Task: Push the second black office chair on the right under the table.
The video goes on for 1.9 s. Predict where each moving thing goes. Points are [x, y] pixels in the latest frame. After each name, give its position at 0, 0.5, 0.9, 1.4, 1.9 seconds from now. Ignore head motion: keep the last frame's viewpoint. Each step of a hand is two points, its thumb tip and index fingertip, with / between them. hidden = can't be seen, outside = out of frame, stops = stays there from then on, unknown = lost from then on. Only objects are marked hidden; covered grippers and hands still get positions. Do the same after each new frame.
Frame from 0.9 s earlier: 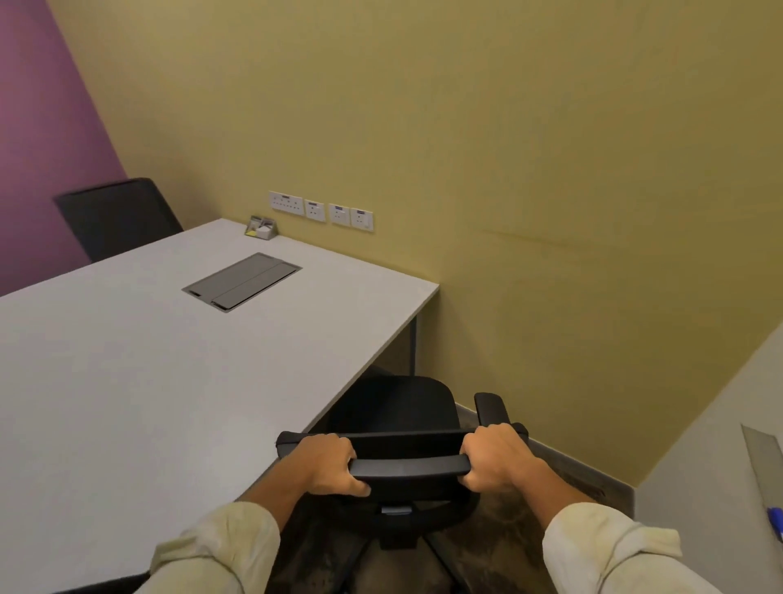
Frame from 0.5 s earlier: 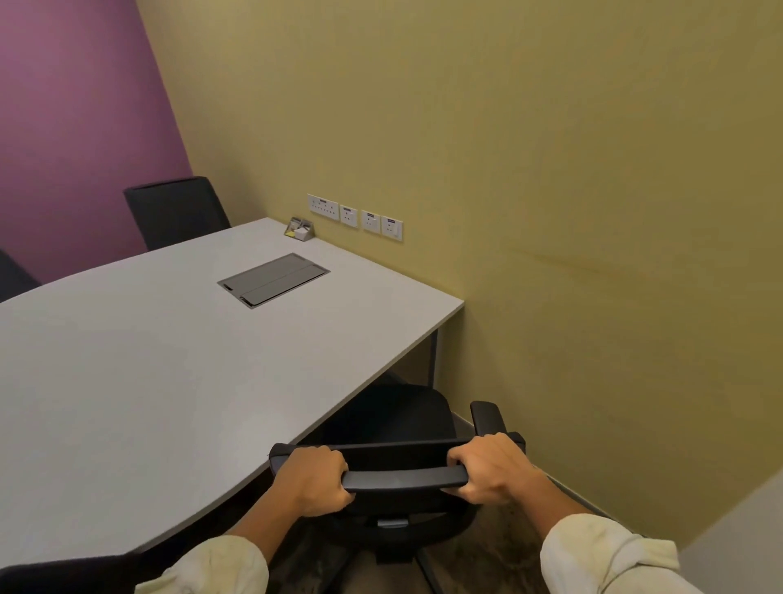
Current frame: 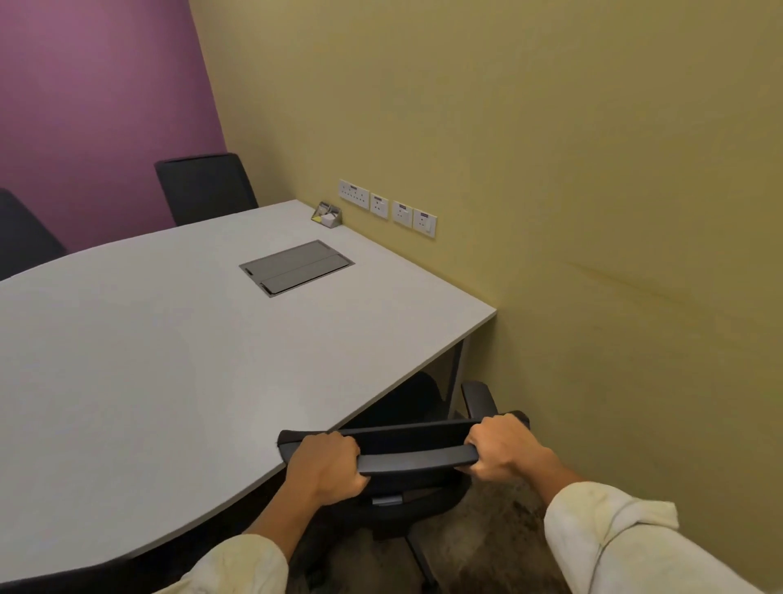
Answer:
black office chair: [399, 468] [432, 419] [460, 397] [457, 371] [447, 366]
left hand: [366, 468]/[347, 470] [411, 431]/[396, 434] [451, 409]/[438, 417] [442, 385]/[431, 391] [428, 377]/[418, 381]
right hand: [455, 458]/[475, 454] [498, 397]/[501, 396] [511, 365]/[512, 363] [495, 343]/[498, 342] [482, 342]/[480, 341]

